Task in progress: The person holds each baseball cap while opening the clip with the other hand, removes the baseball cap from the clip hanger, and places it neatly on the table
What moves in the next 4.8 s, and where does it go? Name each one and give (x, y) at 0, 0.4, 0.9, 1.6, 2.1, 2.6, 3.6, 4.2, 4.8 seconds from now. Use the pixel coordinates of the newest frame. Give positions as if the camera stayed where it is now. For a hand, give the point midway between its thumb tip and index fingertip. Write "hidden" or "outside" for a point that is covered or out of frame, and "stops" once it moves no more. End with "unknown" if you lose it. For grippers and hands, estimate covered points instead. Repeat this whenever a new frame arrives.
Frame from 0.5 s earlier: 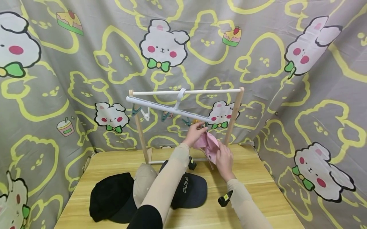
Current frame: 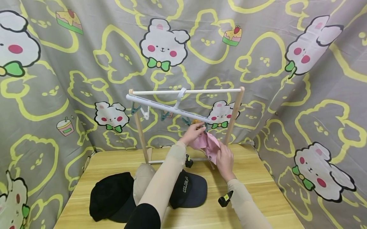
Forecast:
right hand: (220, 146) (220, 146) (221, 146) (222, 146) (223, 146) (224, 147) (225, 147) stops

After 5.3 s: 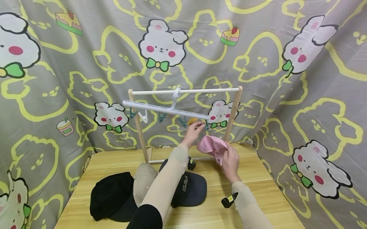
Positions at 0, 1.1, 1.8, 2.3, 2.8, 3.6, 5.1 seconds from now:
pink baseball cap: (215, 149) (215, 149) (216, 149) (216, 150) (217, 151) (217, 153) (215, 160)
left hand: (205, 124) (203, 125) (198, 130) (195, 134) (190, 139) (179, 147) (163, 156)
right hand: (227, 147) (227, 147) (228, 148) (228, 149) (229, 150) (229, 151) (226, 161)

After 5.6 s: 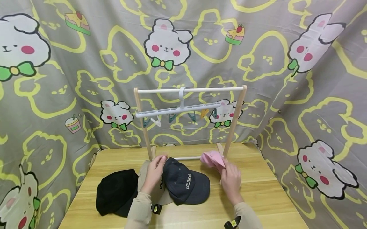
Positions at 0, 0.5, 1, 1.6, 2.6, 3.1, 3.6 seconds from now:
pink baseball cap: (216, 163) (218, 169) (217, 170) (216, 171) (215, 174) stops
left hand: (165, 157) (163, 158) (159, 160) (154, 164) (144, 166) (143, 167) (137, 167)
right hand: (225, 165) (221, 168) (217, 172) (213, 174) (209, 179) (208, 181) (206, 183)

